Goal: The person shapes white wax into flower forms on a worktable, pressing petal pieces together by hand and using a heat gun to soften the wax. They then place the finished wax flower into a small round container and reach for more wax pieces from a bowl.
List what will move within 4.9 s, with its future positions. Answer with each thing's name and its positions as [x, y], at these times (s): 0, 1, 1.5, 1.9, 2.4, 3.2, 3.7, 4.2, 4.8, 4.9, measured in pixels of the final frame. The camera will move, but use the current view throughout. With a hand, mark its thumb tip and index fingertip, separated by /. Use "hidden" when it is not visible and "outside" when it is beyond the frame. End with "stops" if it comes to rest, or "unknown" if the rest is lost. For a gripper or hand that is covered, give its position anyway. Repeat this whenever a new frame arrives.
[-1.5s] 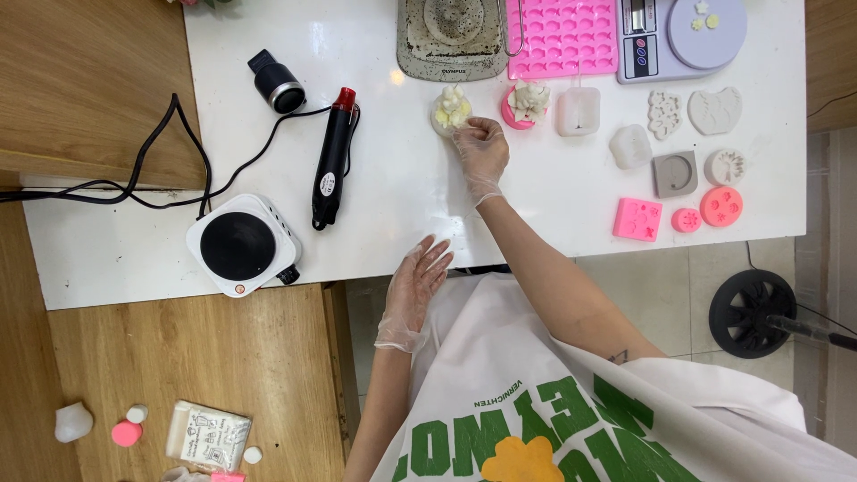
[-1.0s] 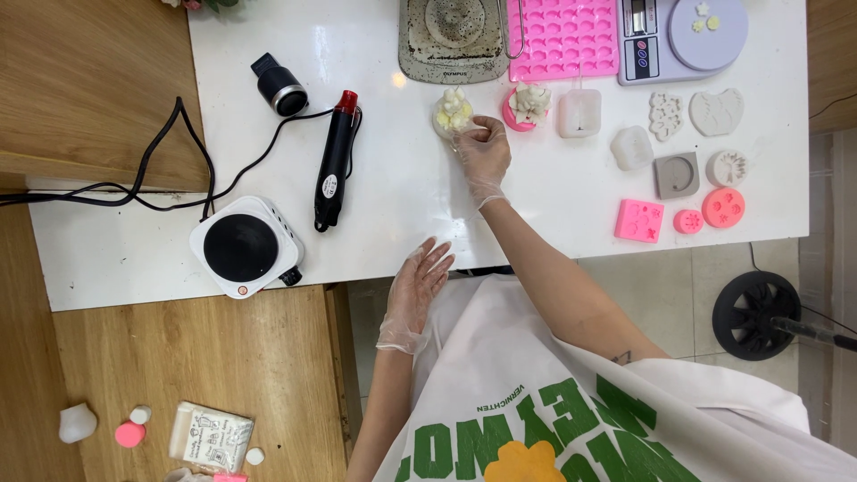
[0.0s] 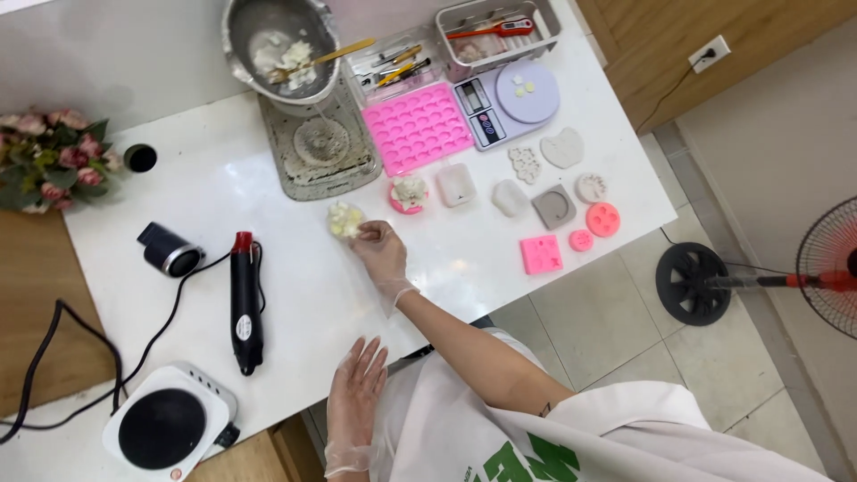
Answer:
white wax flower: [351, 230] [530, 127] [519, 107] hidden hidden [540, 110] stops
small pale yellow wax flower: [520, 91] [520, 91] [520, 91] [511, 85] [503, 86] [346, 242] [351, 249] [348, 245] stops
left hand: [348, 356]/[365, 340] [375, 327]/[391, 321] [376, 310]/[393, 306] [385, 308]/[400, 303] [384, 317]/[401, 304] [360, 348]/[370, 329] [344, 372]/[357, 351] [347, 380]/[359, 358] [349, 344]/[357, 327] [342, 324]/[347, 311]
right hand: [351, 243]/[360, 230] [530, 131]/[539, 124] [513, 112]/[524, 87] [507, 102]/[513, 94] [510, 97]/[512, 83] [355, 239]/[363, 233] [358, 244]/[373, 239] [355, 248]/[365, 232] stops

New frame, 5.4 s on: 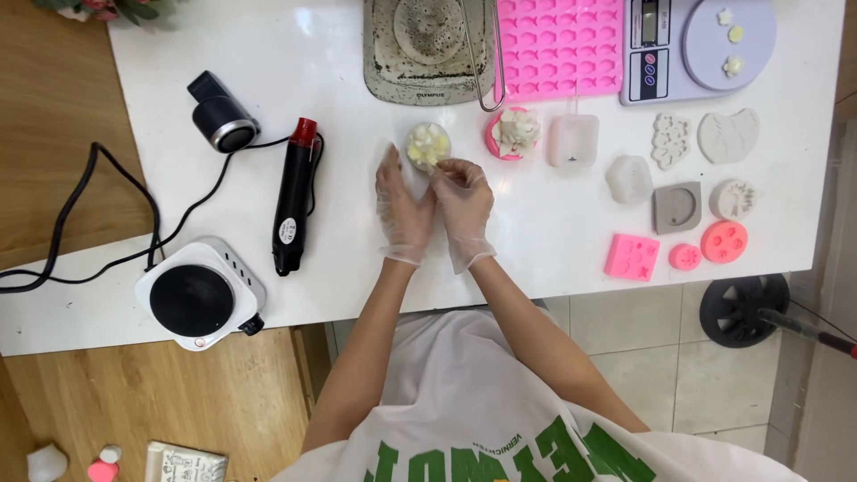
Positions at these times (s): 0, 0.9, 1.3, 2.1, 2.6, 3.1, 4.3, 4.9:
small round glass candle with wax flowers: [427, 146] [416, 150] [428, 167] [426, 171] [412, 169] [415, 185] stops
small pale yellow wax flower: [434, 162] [446, 158] [453, 176] [446, 160] [439, 161] [435, 165] [439, 175] [577, 204]
left hand: [437, 184]/[395, 144] [442, 166]/[404, 130] [423, 194]/[432, 144] [440, 198]/[415, 141] [412, 203]/[409, 140] [412, 210]/[393, 150] [406, 285]/[375, 239] [414, 294]/[385, 249]
right hand: [430, 171]/[440, 166] [439, 161]/[449, 155] [447, 184]/[451, 171] [446, 163]/[449, 158] [440, 164]/[443, 157] [432, 170]/[438, 161] [433, 179]/[441, 168] [582, 208]/[570, 196]

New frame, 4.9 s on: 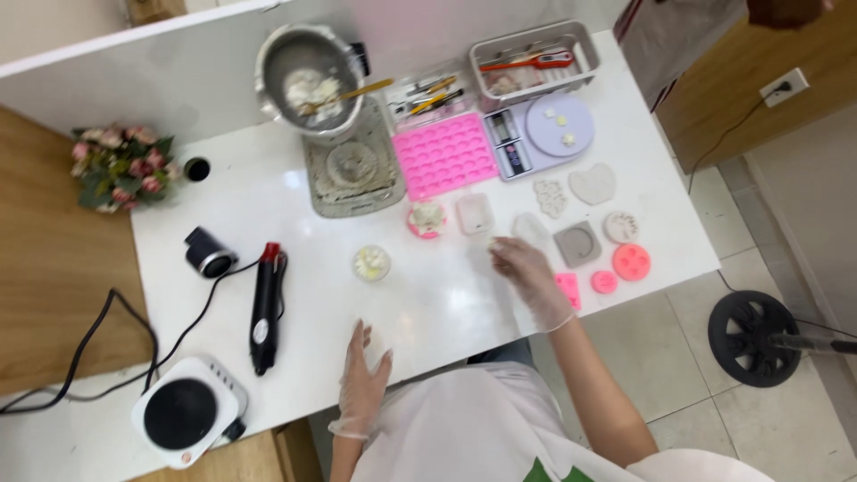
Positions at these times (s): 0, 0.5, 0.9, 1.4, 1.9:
small pale yellow wax flower: [491, 245] [581, 146] [573, 142] [582, 137] [582, 137]
left hand: [390, 358]/[359, 323] [412, 364]/[380, 326] [444, 347]/[408, 318] [456, 318]/[430, 297] [429, 323]/[412, 297]
right hand: [499, 248]/[492, 242] [581, 149]/[579, 145] [584, 144]/[581, 135] [503, 235]/[498, 223] [436, 223]/[431, 214]

